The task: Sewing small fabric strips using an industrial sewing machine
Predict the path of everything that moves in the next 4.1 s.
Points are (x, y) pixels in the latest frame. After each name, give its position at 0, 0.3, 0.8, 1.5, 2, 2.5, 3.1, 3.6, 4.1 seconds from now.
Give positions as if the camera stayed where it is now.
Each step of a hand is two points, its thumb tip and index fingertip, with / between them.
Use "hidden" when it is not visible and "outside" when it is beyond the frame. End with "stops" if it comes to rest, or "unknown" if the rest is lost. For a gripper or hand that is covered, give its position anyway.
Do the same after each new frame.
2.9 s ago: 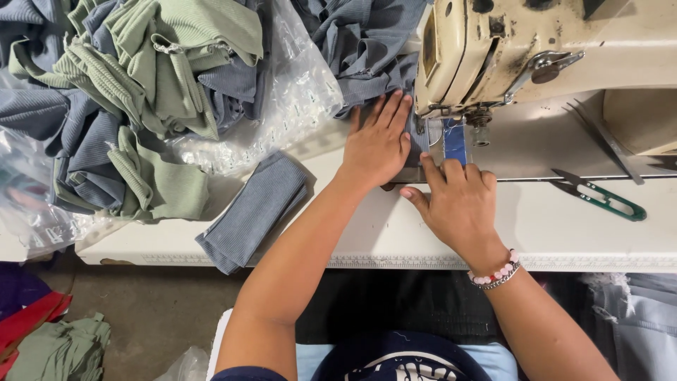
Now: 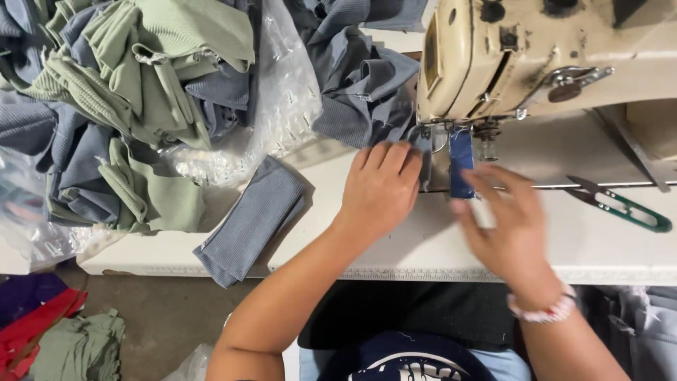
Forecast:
blue-grey ribbed fabric strip: (415, 153) (421, 153) (418, 149) (410, 100) (404, 92) (384, 111) stops
blue-grey ribbed fabric strip: (251, 220) (251, 220) (251, 220) (251, 220) (251, 220) (243, 224) (232, 220) (397, 237) (387, 237)
left hand: (410, 168)/(412, 152) (410, 159)/(418, 137) (410, 157)/(417, 133) (409, 115)/(412, 91) (402, 108)/(399, 75) (288, 214)/(275, 204) (236, 194)/(244, 198) (387, 265)/(385, 240) (361, 212)/(356, 199)
right hand: (469, 200)/(477, 174) (420, 192)/(427, 167) (418, 189)/(426, 166) (410, 179)/(425, 150) (410, 181)/(422, 154) (412, 180)/(422, 158) (412, 182)/(423, 159) (474, 200)/(477, 183) (604, 202)/(599, 210)

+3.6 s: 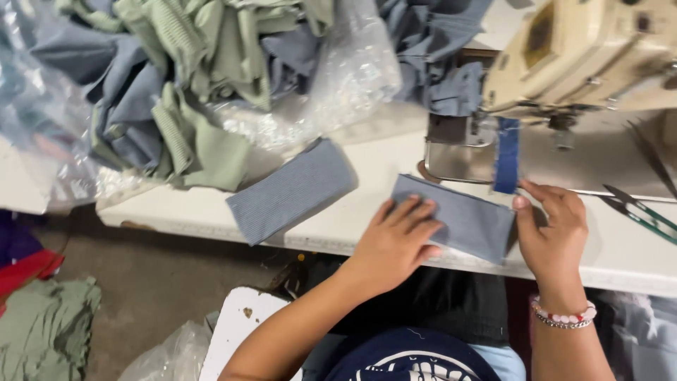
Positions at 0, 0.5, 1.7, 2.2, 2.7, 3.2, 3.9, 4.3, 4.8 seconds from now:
blue-grey ribbed fabric strip: (453, 218) (424, 224) (500, 192) (499, 199) (433, 180) (443, 189) (448, 189) stops
metal tweezers: (653, 159) hidden (574, 221) (570, 220) (525, 223) (487, 226) (494, 189) (495, 183) (500, 185)
left hand: (437, 245)/(437, 221) (406, 195)/(404, 181) unknown
right hand: (521, 196)/(526, 180) (634, 217)/(627, 223) (584, 234)/(589, 233) (583, 235)/(589, 221) (532, 246)/(526, 242) (510, 247)/(512, 238) (493, 197)/(501, 200) (494, 189)/(501, 193) (498, 195)/(504, 190)

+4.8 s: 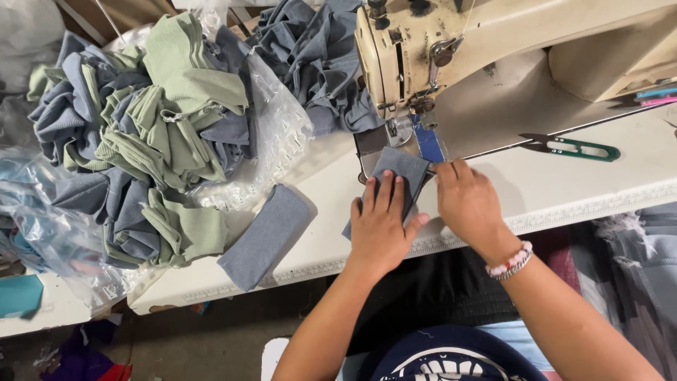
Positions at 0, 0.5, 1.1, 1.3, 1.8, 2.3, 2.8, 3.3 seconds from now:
blue-grey ribbed fabric strip: (391, 190) (389, 207) (391, 199) (390, 200) (385, 197) (367, 192) (370, 187) (372, 190)
metal tweezers: (434, 171) (414, 232) (392, 238) (392, 241) (409, 251) (532, 101) (466, 181) (422, 218)
left hand: (423, 215)/(400, 183) (395, 185)/(406, 167) (402, 196)/(409, 163) (403, 195)/(409, 162) (400, 190)/(398, 154) (371, 199)/(373, 183) (385, 202)/(376, 208) (382, 196)/(379, 198)
right hand: (435, 181)/(439, 175) (413, 241)/(418, 238) (395, 242)/(389, 242) (394, 246)/(389, 244) (418, 257)/(417, 255) (556, 118)/(556, 113) (484, 194)/(490, 191) (433, 225)/(432, 225)

